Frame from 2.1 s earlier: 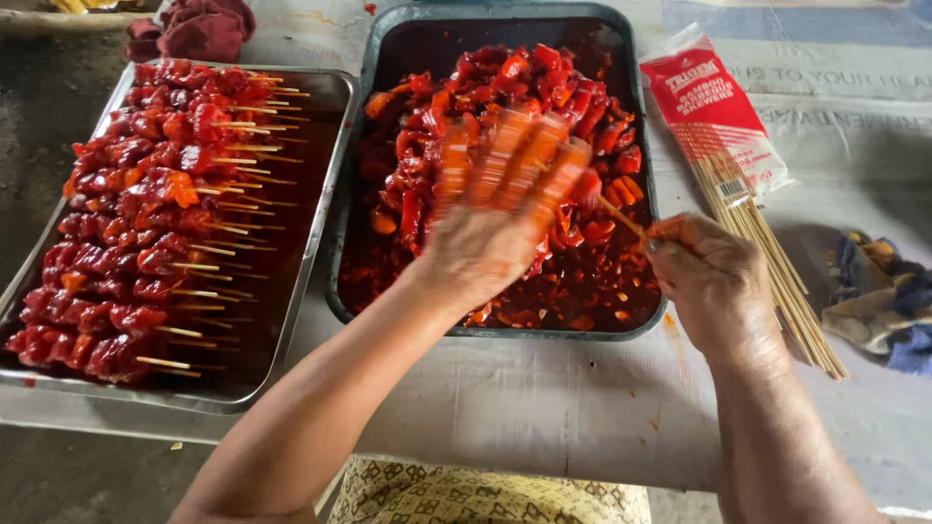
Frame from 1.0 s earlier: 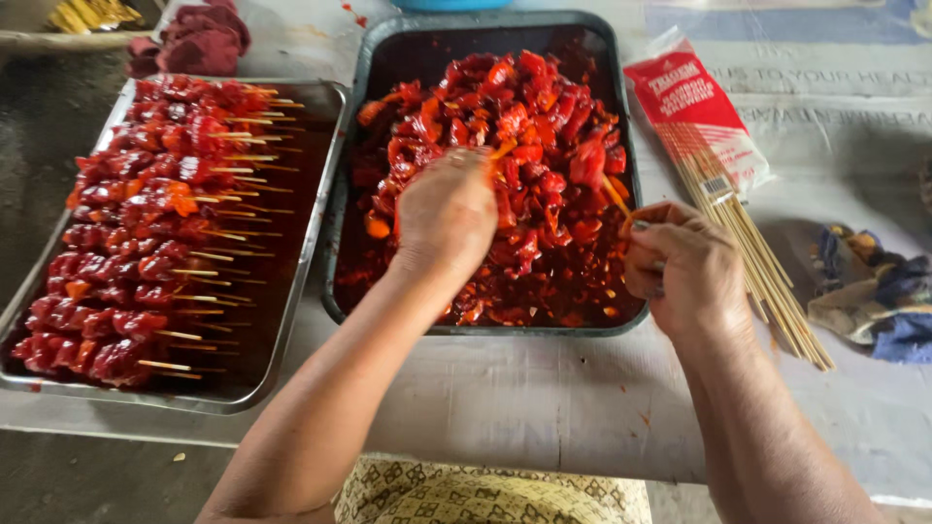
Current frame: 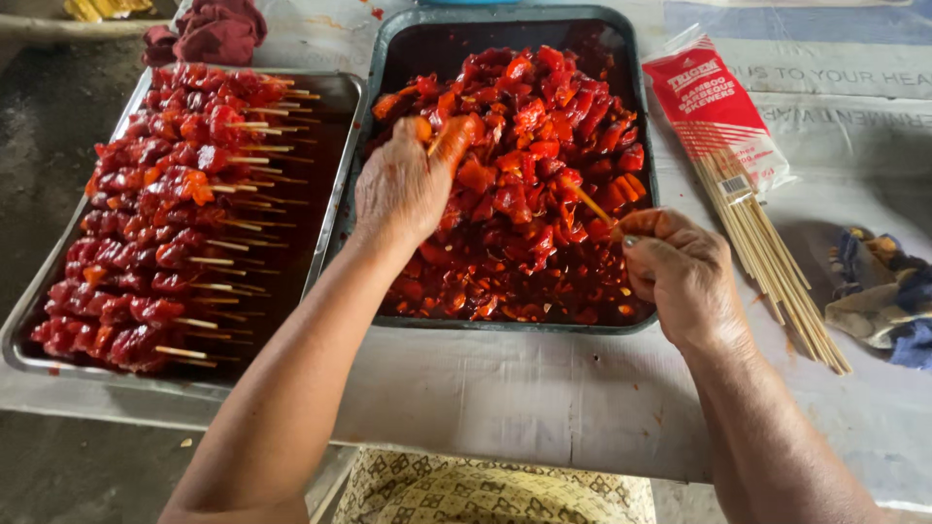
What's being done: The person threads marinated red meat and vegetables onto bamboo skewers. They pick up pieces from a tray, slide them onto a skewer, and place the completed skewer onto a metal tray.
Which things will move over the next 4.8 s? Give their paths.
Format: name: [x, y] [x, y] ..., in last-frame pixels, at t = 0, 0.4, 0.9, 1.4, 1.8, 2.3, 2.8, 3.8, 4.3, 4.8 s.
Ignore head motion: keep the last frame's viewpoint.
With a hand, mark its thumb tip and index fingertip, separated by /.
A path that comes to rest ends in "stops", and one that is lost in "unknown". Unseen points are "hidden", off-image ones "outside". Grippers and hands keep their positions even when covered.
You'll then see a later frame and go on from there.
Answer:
bamboo skewer with red meat: [564, 180] [535, 212] [624, 344] [387, 202] [214, 98] [214, 98] [214, 98] hidden hidden hidden
bamboo skewer: hidden hidden hidden hidden hidden hidden hidden [518, 198] [590, 156] [547, 188]
left hand: [463, 132]/[428, 133] [520, 198]/[528, 176] [639, 351]/[653, 342] unknown
right hand: [639, 248]/[625, 234] [614, 255]/[610, 256] [773, 206]/[745, 206] [832, 197]/[841, 175] [777, 232]/[776, 224] [785, 248]/[786, 239] [808, 268]/[802, 266] [590, 258]/[578, 252] [643, 233]/[634, 224] [609, 259]/[600, 253]

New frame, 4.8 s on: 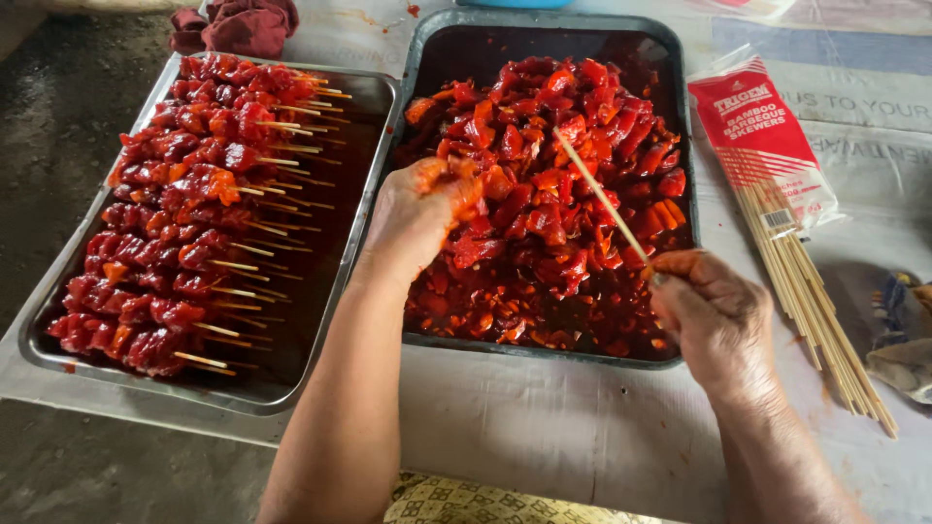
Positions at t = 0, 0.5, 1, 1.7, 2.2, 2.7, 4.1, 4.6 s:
bamboo skewer: [603, 199] [612, 194] [630, 182] [623, 212] [568, 229] [551, 240] [554, 242] [547, 248]
marinated red meat piece: hidden hidden [507, 173] [508, 193] [493, 161] [478, 172] [502, 184] [498, 193]
left hand: [475, 179]/[476, 176] [511, 190]/[503, 186] [504, 188]/[510, 168] [512, 203]/[515, 170] [472, 154]/[481, 147] [468, 146]/[477, 142] [481, 147]/[510, 143] [480, 154]/[505, 164]
right hand: [667, 280]/[656, 271] [673, 277]/[665, 265] [685, 274]/[673, 259] [668, 265]/[668, 260] [637, 302]/[622, 295] [623, 302]/[614, 304] [615, 303]/[603, 305] [604, 309]/[593, 309]

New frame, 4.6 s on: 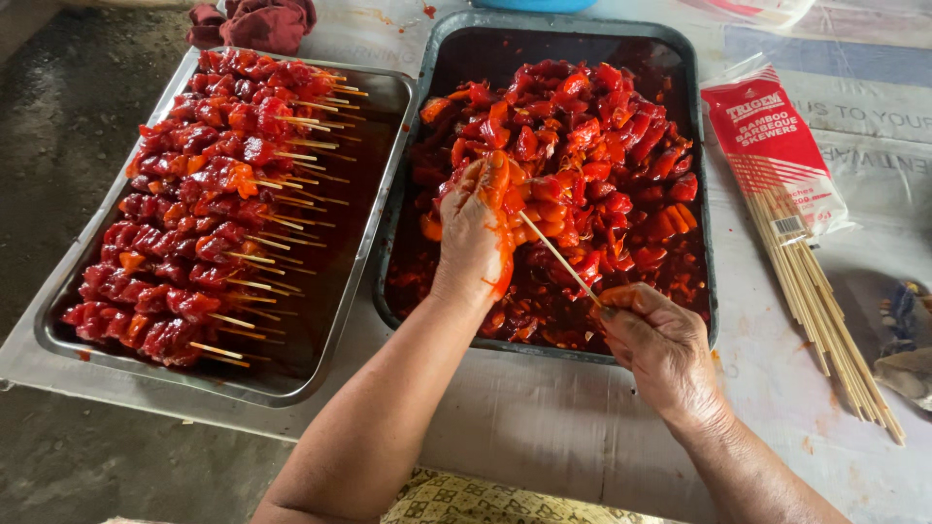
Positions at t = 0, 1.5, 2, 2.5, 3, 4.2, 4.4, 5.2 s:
bamboo skewer: [555, 253] [577, 195] [675, 149] [650, 166] [555, 231] [542, 239] [546, 240] [557, 205]
marinated red meat piece: [508, 198] [624, 260] [690, 213] [677, 229] [598, 272] [583, 276] [585, 277] [603, 278]
marinated red meat piece: hidden hidden hidden [480, 186] [470, 157] [477, 174] [486, 184] [585, 246]
left hand: [492, 160]/[516, 170] [630, 248]/[627, 256] [494, 203]/[466, 212] [489, 195]/[489, 196] [442, 140]/[448, 139] [467, 154]/[477, 145] [472, 155]/[489, 153] [576, 225]/[590, 227]
right hand: [611, 314]/[600, 313] [645, 292]/[638, 277] [714, 257]/[710, 249] [699, 269]/[693, 262] [642, 308]/[625, 298] [617, 310]/[605, 307] [618, 309]/[603, 305] [626, 305]/[614, 293]

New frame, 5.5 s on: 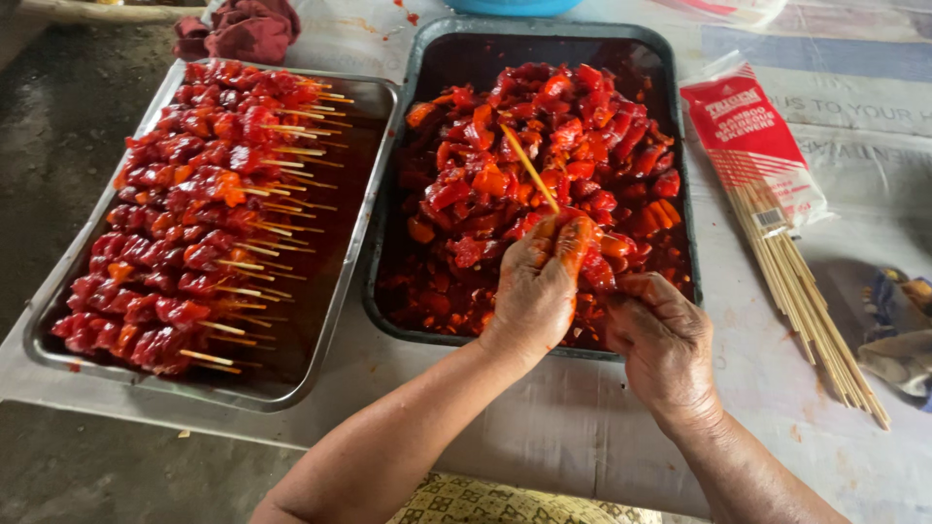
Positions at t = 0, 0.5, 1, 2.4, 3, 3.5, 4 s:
bamboo skewer: [555, 207] [645, 166] [646, 162] [544, 231] stops
marinated red meat piece: [597, 274] [670, 227] [673, 224] [594, 277] [594, 276] [592, 276] [586, 276]
marinated red meat piece: [585, 247] [655, 184] [657, 181] [563, 247] stops
marinated red meat piece: hidden hidden [478, 181] [455, 159] [477, 162] stops
left hand: [583, 226]/[597, 231] [437, 181]/[436, 175] [476, 192]/[471, 170] [441, 158]/[441, 143] [460, 155]/[464, 143] [460, 159]/[463, 141] [465, 158]/[473, 150]
right hand: [623, 302]/[612, 291] [688, 261]/[683, 257] [693, 258]/[688, 252] [630, 304]/[612, 293] [627, 303]/[611, 298] [618, 303]/[611, 305] [615, 302]/[601, 298]

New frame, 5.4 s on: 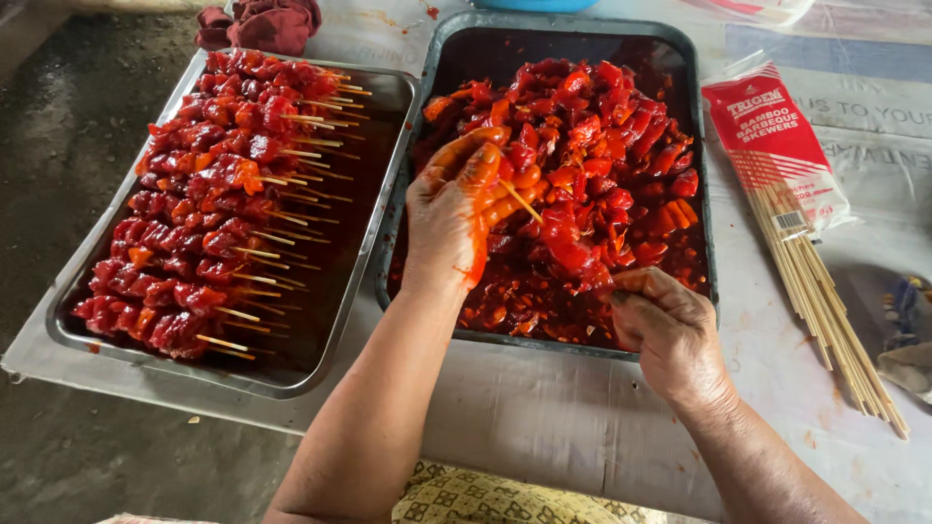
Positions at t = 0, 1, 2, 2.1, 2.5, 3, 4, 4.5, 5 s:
bamboo skewer: [550, 230] [555, 205] [814, 133] [822, 131] [768, 132] [757, 129] [741, 138] [706, 141] [713, 147]
marinated red meat piece: [594, 275] [597, 267] [814, 190] [819, 188] [779, 198] [769, 193] [759, 204] [729, 207] [736, 211]
marinated red meat piece: [565, 243] [579, 243] [813, 146] [821, 143] [773, 158] [761, 154] [750, 169] [717, 173] [723, 179]
marinated red meat piece: [498, 167] [571, 205] [815, 103] [823, 101] [766, 115] [755, 113] [739, 130] [704, 134] [711, 140]
left hand: [483, 150]/[492, 133] [552, 194]/[560, 178] [567, 248]/[566, 249] [554, 232]/[553, 232] [489, 184]/[503, 156] [552, 231]/[568, 216] [525, 170]/[528, 154] [494, 140]/[500, 137] [440, 212]/[445, 201]
right hand: [626, 301]/[608, 294] [620, 294]/[607, 287] [818, 224]/[814, 216] [822, 224]/[821, 218] [788, 230]/[787, 225] [777, 229]/[776, 225] [772, 238]/[765, 235] [746, 240]/[738, 234] [752, 246]/[743, 241]

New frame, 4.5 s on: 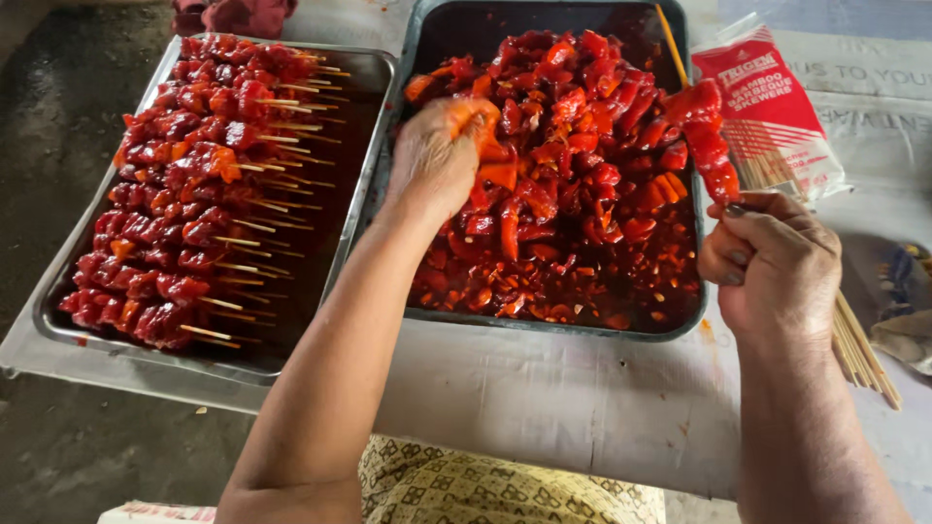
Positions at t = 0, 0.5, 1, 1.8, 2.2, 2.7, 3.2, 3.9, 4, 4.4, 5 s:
bamboo skewer: [696, 112] [704, 118] [701, 121] [572, 189] [549, 196] [544, 206] [545, 203] [544, 207] [544, 207] [536, 205] [533, 207]
marinated red meat piece: [721, 182] [728, 186] [726, 189] [629, 242] [606, 247] [603, 249] [604, 247] [600, 249] [600, 249] [590, 252] [583, 253]
marinated red meat piece: [708, 146] [714, 152] [712, 152] [601, 216] [578, 224] [574, 228] [574, 226] [572, 229] [572, 229] [563, 231] [557, 232]
marinated red meat piece: [693, 105] [701, 111] [696, 114] [569, 192] [549, 198] [544, 206] [546, 203] [544, 205] [544, 205] [537, 207] [533, 207]
marinated red meat piece: hidden hidden [435, 174] [464, 122] [457, 131] [466, 137] [465, 140] [472, 150] stops
left hand: [478, 120]/[484, 116] [427, 196]/[433, 185] [442, 175]/[437, 171] [448, 101]/[449, 98] [436, 111]/[439, 105] [447, 114]/[454, 104] [460, 125]/[456, 107] [463, 125]/[479, 112] [459, 124]/[479, 109] [461, 127]/[477, 114] [462, 123]/[483, 125]
right hand: [738, 215]/[730, 210] [745, 221]/[735, 216] [744, 229]/[741, 219] [658, 265]/[647, 258] [639, 273]/[627, 267] [635, 272]/[622, 265] [638, 274]/[620, 265] [631, 273]/[614, 261] [630, 273]/[614, 260] [625, 278]/[607, 269] [615, 275]/[598, 271]

